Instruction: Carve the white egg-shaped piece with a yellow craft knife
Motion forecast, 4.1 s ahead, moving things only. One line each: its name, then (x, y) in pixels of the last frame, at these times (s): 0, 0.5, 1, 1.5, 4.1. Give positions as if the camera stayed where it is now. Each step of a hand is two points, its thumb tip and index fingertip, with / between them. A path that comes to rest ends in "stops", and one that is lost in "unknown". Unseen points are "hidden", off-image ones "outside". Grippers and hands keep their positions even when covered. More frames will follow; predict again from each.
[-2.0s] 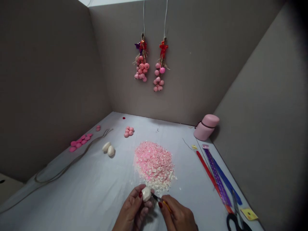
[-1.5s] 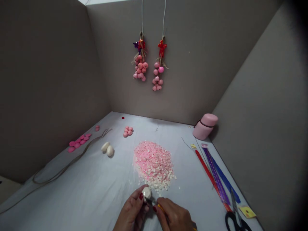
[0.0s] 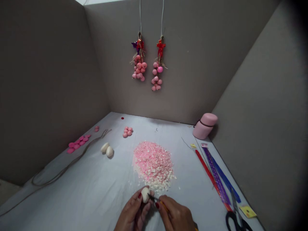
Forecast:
white egg-shaped piece: (145, 194) (147, 197) (146, 198) (147, 198) (138, 168)
left hand: (143, 195)/(146, 189) (144, 198)/(148, 188) (144, 198)/(149, 191) (145, 198)/(150, 195) (142, 169)/(145, 167)

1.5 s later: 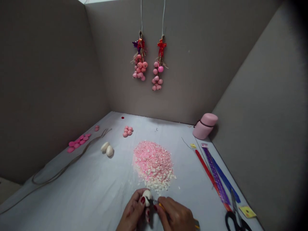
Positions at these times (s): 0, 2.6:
white egg-shaped piece: (147, 198) (139, 167)
left hand: (145, 197)/(150, 195) (142, 169)/(145, 166)

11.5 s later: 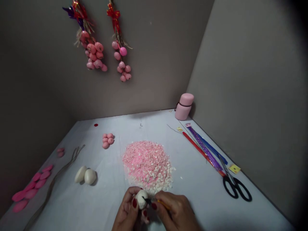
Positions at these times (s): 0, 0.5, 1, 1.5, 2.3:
white egg-shaped piece: (142, 199) (139, 194) (137, 191) (143, 210) (129, 179)
yellow craft knife: (158, 201) (163, 187) (157, 194) (155, 200) (161, 178)
left hand: (139, 198)/(142, 194) (139, 196)/(142, 190) (134, 182)/(142, 191) (143, 212)/(144, 203) (126, 174)/(130, 170)
right hand: (154, 202)/(156, 214) (160, 186)/(161, 199) (154, 196)/(156, 201) (155, 201)/(155, 210) (161, 180)/(160, 185)

